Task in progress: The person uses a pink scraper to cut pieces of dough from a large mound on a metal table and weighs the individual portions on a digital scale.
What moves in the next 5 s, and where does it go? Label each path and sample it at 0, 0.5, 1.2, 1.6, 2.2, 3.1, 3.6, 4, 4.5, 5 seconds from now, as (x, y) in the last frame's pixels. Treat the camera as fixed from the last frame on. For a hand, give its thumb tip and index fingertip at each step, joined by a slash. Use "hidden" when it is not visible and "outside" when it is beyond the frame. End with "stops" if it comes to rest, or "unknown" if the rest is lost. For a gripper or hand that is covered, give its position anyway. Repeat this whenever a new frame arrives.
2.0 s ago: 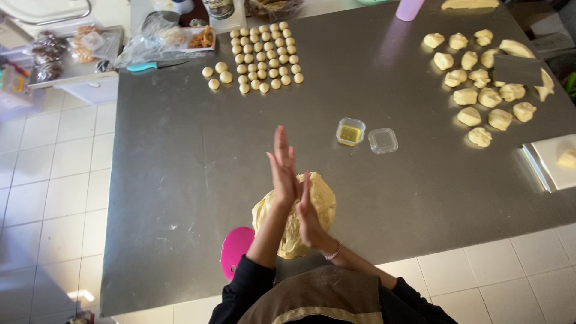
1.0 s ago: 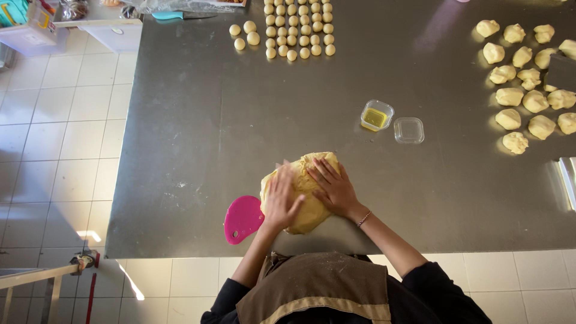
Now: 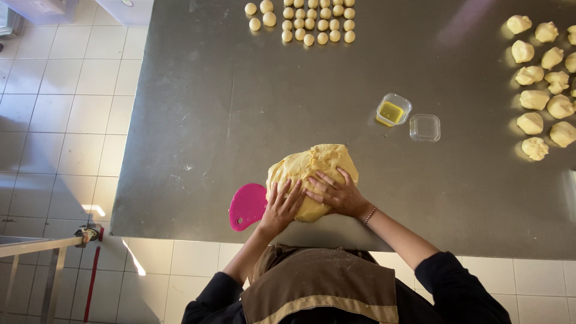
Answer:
pink dough scraper: (248, 206) (248, 206) (248, 208) (297, 181) (371, 146) (366, 189) (359, 167) (351, 184) (372, 207) (332, 190)
large dough mound: (311, 181) (308, 184) (321, 181) (321, 181) (321, 181) (312, 192) (313, 198) (316, 201) (313, 199) (294, 187)
left hand: (298, 214)/(304, 189) (285, 227)/(302, 199) (251, 207)/(234, 202) (285, 179)/(284, 182) (286, 184)/(271, 167) (316, 195)/(319, 181) (311, 218)/(311, 193) (312, 214)/(311, 189) (300, 241)/(289, 197) (305, 206)/(292, 175)
right hand: (316, 216)/(307, 194) (328, 197)/(314, 196) (322, 190)/(330, 169) (320, 182)/(305, 174) (366, 140)/(372, 132) (366, 184)/(362, 177) (351, 163)/(352, 154) (351, 175)/(346, 168) (368, 196)/(372, 189) (324, 178)/(325, 167)

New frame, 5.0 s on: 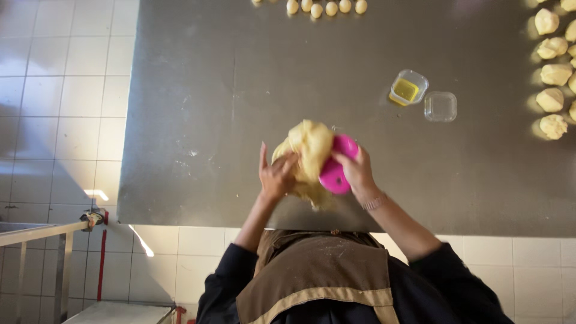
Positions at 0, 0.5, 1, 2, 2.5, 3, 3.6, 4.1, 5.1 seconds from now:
pink dough scraper: (339, 164) (385, 154) (349, 163) (394, 150) stops
large dough mound: (304, 162) (307, 159) (307, 155) (314, 150) stops
divided tray of sausage fillings: hidden hidden hidden outside outside (219, 24) stops
left hand: (314, 181)/(301, 150) (282, 202)/(260, 156) (283, 178)/(261, 146) outside outside (203, 47)/(203, 43) (229, 11)/(219, 5) outside outside
right hand: (334, 152)/(335, 141) (375, 145)/(379, 134) (345, 153)/(345, 144) unknown

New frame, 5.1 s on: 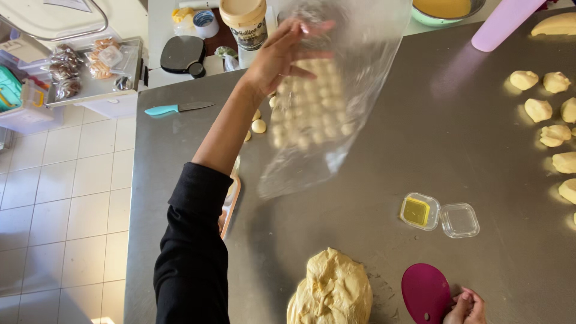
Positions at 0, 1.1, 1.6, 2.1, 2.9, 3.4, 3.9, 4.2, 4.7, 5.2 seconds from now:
pink dough scraper: (426, 293) (426, 293) (426, 293) (426, 293) (426, 293) (426, 293) (426, 293) (409, 294) (393, 308) (393, 308)
large dough mound: (331, 291) (331, 291) (331, 291) (331, 291) (331, 291) (331, 291) (331, 291) (331, 291) (331, 291) (304, 306)
clear plastic sheet: (328, 99) (276, 105) (267, 77) (243, 63) (246, 104) (253, 123) stops
left hand: (294, 28)/(306, 36) (204, 105)/(202, 105) (227, 45)/(230, 46) (163, 92)/(159, 94) (267, 116)/(249, 98) (241, 194)/(235, 183) (306, 323)/(284, 298) outside outside outside/(312, 315)
right hand: (468, 285)/(467, 287) (473, 285)/(480, 286) (282, 151)/(307, 116) (318, 75)/(309, 71) (286, 122)/(294, 97) (319, 183)/(320, 159) (349, 308)/(355, 270) (392, 287)/(426, 264) (322, 322)/(326, 294) outside/(308, 305)

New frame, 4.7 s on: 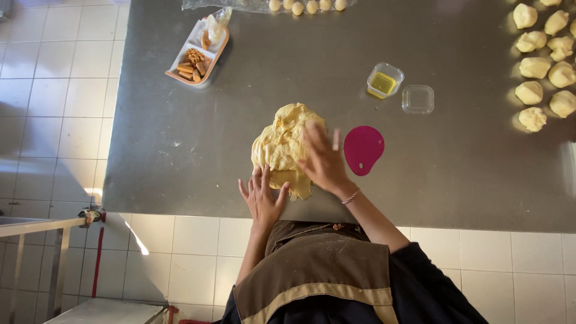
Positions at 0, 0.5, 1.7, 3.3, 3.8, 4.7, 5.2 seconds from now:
pink dough scraper: (364, 149) (364, 149) (358, 138) (347, 149) (353, 152) (345, 158) (364, 130)
large dough mound: (288, 149) (285, 153) (315, 148) stops
digital kitchen scale: hidden hidden outside outside outside (544, 204) (452, 193)
left hand: (287, 182)/(263, 162) (300, 173)/(291, 153) (308, 176)/(301, 155) unknown
right hand: (299, 156)/(307, 129) (292, 158)/(289, 141) (343, 148)/(366, 127) outside outside (548, 209)/outside (436, 201)/(481, 173)

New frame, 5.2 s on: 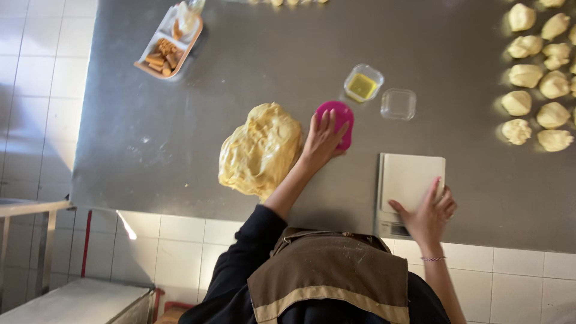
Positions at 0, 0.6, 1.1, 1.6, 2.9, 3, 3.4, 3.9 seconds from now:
pink dough scraper: (334, 125) (343, 99) (261, 130) (251, 141) (261, 154) (252, 150) (277, 177) (264, 171)
digital kitchen scale: (410, 195) (367, 183) stops
left hand: (343, 155)/(347, 121) (241, 161)/(222, 151) (235, 162)/(225, 152) (238, 158)/(222, 148) (236, 170)/(229, 162) (239, 170)/(232, 163) (240, 202)/(230, 191) (238, 185)/(233, 172)
right hand: (391, 203)/(438, 177) (328, 108)/(361, 94) (254, 134)/(247, 121) (232, 149)/(228, 141) (238, 157)/(234, 151) (233, 154)/(228, 148) (257, 177)/(252, 168) (252, 179)/(247, 169)

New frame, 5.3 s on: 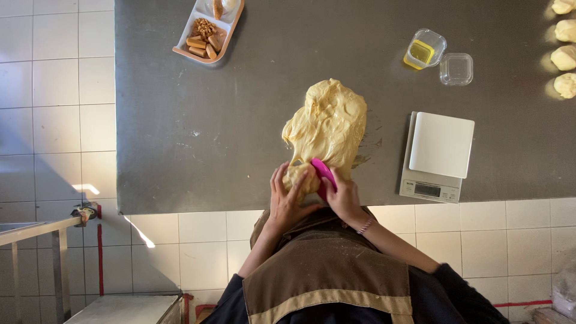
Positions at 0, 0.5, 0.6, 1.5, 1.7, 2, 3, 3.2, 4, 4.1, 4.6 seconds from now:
pink dough scraper: (324, 176) (318, 168) (301, 166) (402, 140) (495, 161) (484, 203) (468, 179) (492, 192) (472, 163) (441, 143) (418, 129)
small lump of dough: (301, 178) (280, 192) (277, 190) (302, 132) (361, 121) (456, 137) (447, 113) (447, 113) (447, 115) (447, 114) (450, 118)
left hand: (319, 205)/(304, 173) (285, 197)/(279, 183) (283, 197)/(275, 182) (299, 143)/(293, 120) (372, 139)/(346, 108) (447, 154)/(470, 127) (412, 126)/(384, 92) (383, 119)/(361, 92) (413, 139)/(412, 117) (407, 134)/(408, 120) (402, 140)/(403, 130)
right hand: (325, 176)/(323, 168) (320, 170)/(319, 164) (313, 174)/(308, 163) (404, 140)/(413, 129) (499, 154)/(514, 153) (495, 200)/(501, 196) (483, 179)/(477, 169) (508, 193)/(496, 182) (484, 158)/(487, 152) (448, 143)/(449, 137) (420, 136)/(421, 127)

